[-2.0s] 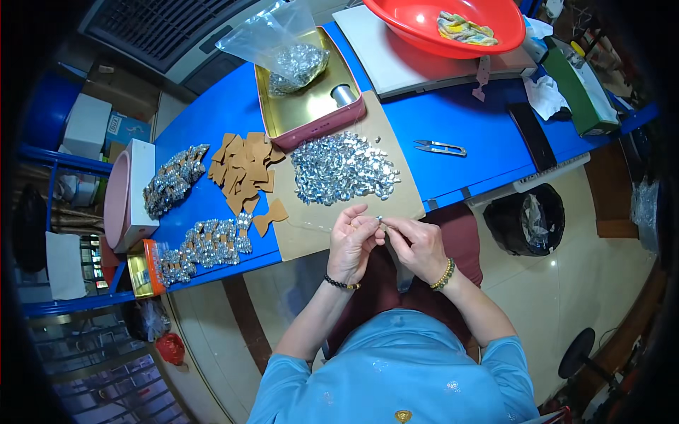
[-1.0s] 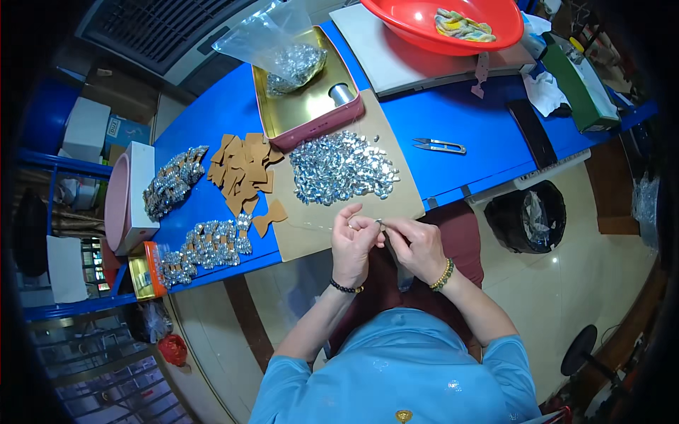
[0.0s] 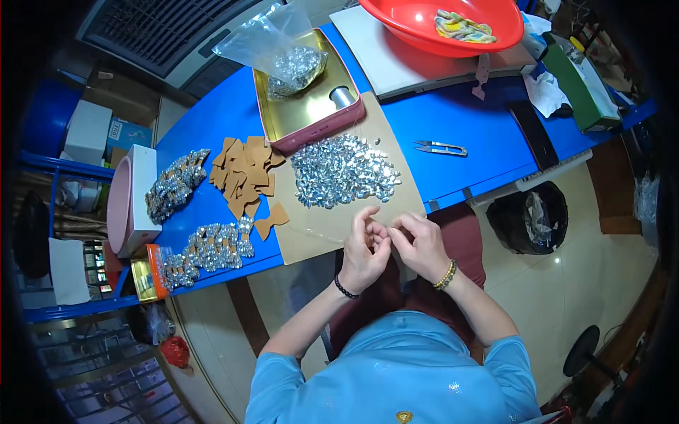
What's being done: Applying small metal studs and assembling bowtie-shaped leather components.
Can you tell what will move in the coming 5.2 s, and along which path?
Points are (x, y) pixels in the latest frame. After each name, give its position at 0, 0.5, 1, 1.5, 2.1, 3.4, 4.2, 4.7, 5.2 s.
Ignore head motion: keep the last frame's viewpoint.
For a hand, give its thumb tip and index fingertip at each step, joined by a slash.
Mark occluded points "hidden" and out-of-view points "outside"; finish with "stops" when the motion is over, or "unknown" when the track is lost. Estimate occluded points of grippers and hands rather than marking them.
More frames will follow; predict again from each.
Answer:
needle with clear thread: (388, 228) (386, 219) (378, 207) (377, 211) (384, 212) (386, 213) (395, 205) (389, 211) (393, 205)
small silver stud: hidden hidden (373, 205) (374, 208) (382, 220) (383, 213) hidden hidden hidden
left hand: (386, 236)/(374, 208) (357, 199)/(356, 195) (369, 206)/(366, 206) (371, 210)/(372, 205) (382, 223)/(381, 221) (378, 214)/(379, 211) (377, 200)/(377, 197) stops
right hand: (392, 223)/(396, 220) (390, 224)/(390, 224) (387, 214)/(384, 206) (386, 218)/(382, 208) (390, 207)/(392, 208) (389, 213)/(388, 211) (398, 210)/(400, 210) (394, 214)/(395, 210) (400, 210)/(397, 206)

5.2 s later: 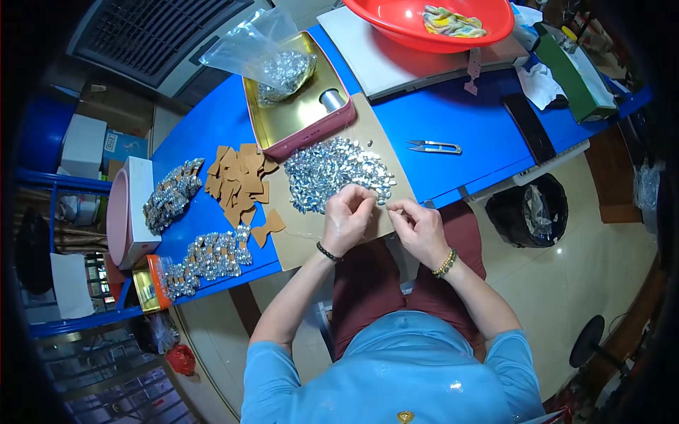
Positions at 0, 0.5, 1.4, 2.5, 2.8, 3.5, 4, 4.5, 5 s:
needle with clear thread: (388, 208) (380, 216) (376, 220) (390, 209) (384, 215) (376, 217) stops
small silver stud: (376, 198) (376, 212) (372, 217) hidden hidden hidden hidden hidden hidden
left hand: (372, 200)/(368, 197) (374, 212)/(371, 208) (367, 216)/(358, 203) (375, 198)/(375, 195) (376, 208)/(379, 208) (366, 206)/(372, 215) (366, 206)/(371, 216) (369, 210)/(373, 219) (373, 216)/(371, 221)
right hand: (395, 213)/(393, 209) (387, 219)/(384, 213) (386, 225)/(381, 218) (394, 213)/(396, 211) (390, 218)/(388, 215) (386, 221)/(383, 214) (385, 221)/(384, 214) (383, 220)/(382, 221) (380, 222)/(381, 223)

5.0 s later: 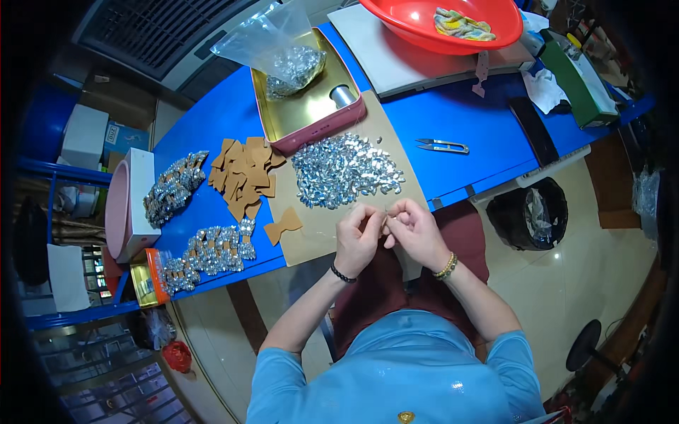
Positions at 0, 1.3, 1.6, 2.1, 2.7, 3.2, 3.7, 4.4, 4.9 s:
tan bowtie-shaped leather piece: (283, 226) (283, 226) (283, 226) (283, 226) (283, 226) (283, 226) (291, 223) (218, 309) (376, 331)
needle with clear thread: (386, 217) (393, 208) (392, 208) (385, 213) (389, 215) (370, 215) (372, 225) (519, 275) (403, 304)
left hand: (382, 213)/(380, 217) (374, 194)/(371, 194) (377, 196)/(375, 195) (378, 209)/(381, 209) (382, 215)/(385, 215) (333, 221)/(325, 208) (290, 224)/(282, 224) (213, 302)/(211, 306) (368, 318)/(367, 315)
right hand: (389, 219)/(389, 220) (398, 212)/(398, 213) (398, 212)/(398, 213) (395, 216)/(390, 210) (392, 219)/(390, 219) (372, 216)/(372, 218) (376, 228)/(377, 233) (538, 271)/(535, 272) (411, 309)/(410, 293)

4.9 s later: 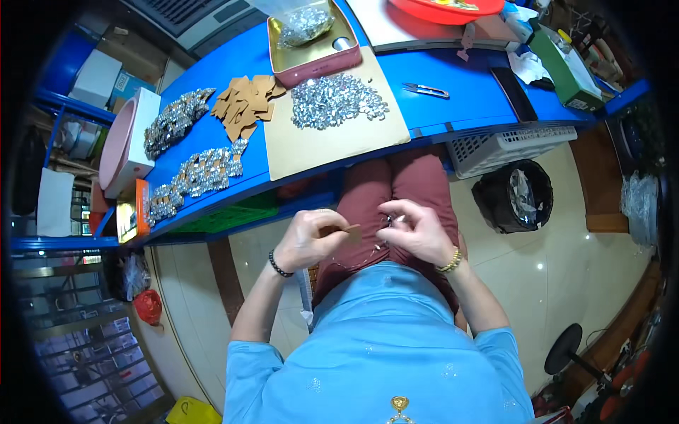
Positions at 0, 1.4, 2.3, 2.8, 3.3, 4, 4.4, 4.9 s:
tan bowtie-shaped leather piece: (350, 232) (352, 199) (368, 221) (355, 221) (338, 213) (340, 216) (346, 215) (357, 215)
needle with clear thread: (381, 219) (382, 196) (389, 198) (468, 178) (564, 259) (375, 214) (379, 214) (385, 216)
left hand: (344, 229)/(343, 226) (372, 198)/(376, 198) (373, 214)/(378, 202) (358, 213)/(361, 206) (336, 209)/(338, 204) (354, 224)/(359, 223) (357, 224)/(366, 222) (367, 220)/(376, 229)
right hand: (389, 225)/(388, 210) (389, 200)/(387, 196) (393, 200)/(393, 197) (492, 163)/(489, 167) (579, 255)/(577, 256) (376, 218)/(383, 218) (384, 213)/(393, 218) (389, 217)/(398, 221)

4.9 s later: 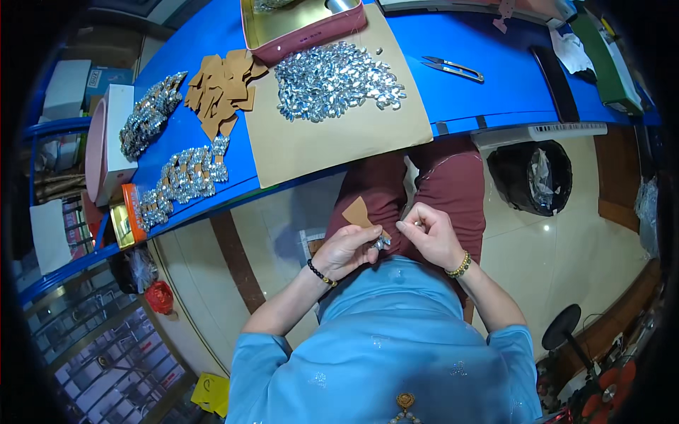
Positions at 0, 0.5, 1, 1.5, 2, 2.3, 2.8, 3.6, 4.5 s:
tan bowtie-shaped leather piece: (364, 220) (370, 217) (374, 216) (382, 209) (373, 211) (366, 215) (374, 250) (377, 269) hidden
needle with clear thread: (397, 224) (406, 217) (393, 232) (401, 228) (409, 220) (406, 221) (420, 209) (391, 238) (394, 239)
left hand: (376, 228)/(386, 238) (388, 241)/(386, 241) (391, 239)/(384, 239) (381, 239)/(385, 237) (388, 235)/(387, 233) (384, 237)/(387, 239) (379, 243)/(378, 230) (377, 252)/(380, 241) unknown
right hand: (401, 225)/(412, 230) (409, 216)/(419, 224) (397, 235)/(403, 233) (401, 227)/(408, 234) (410, 221)/(417, 225) (408, 221)/(413, 225) (423, 210)/(422, 211) (403, 246)/(401, 238) (407, 244)/(413, 241)

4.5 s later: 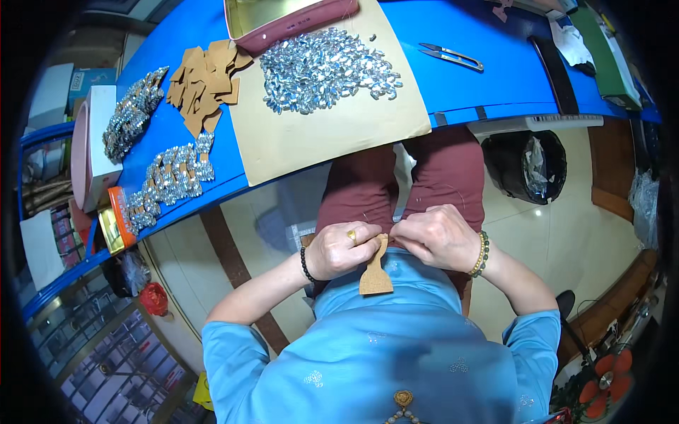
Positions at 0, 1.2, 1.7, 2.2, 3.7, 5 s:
tan bowtie-shaped leather piece: hidden (373, 217) (369, 206) (367, 199) (335, 187) (317, 179)
needle with clear thread: (390, 235) (393, 241) (390, 230) (380, 222) (367, 196) (485, 188)
right hand: (405, 240)/(410, 236) (404, 241)/(403, 238) (398, 230)/(393, 224) (390, 222)/(384, 205) (378, 202)/(377, 197) (519, 158)/(516, 164)

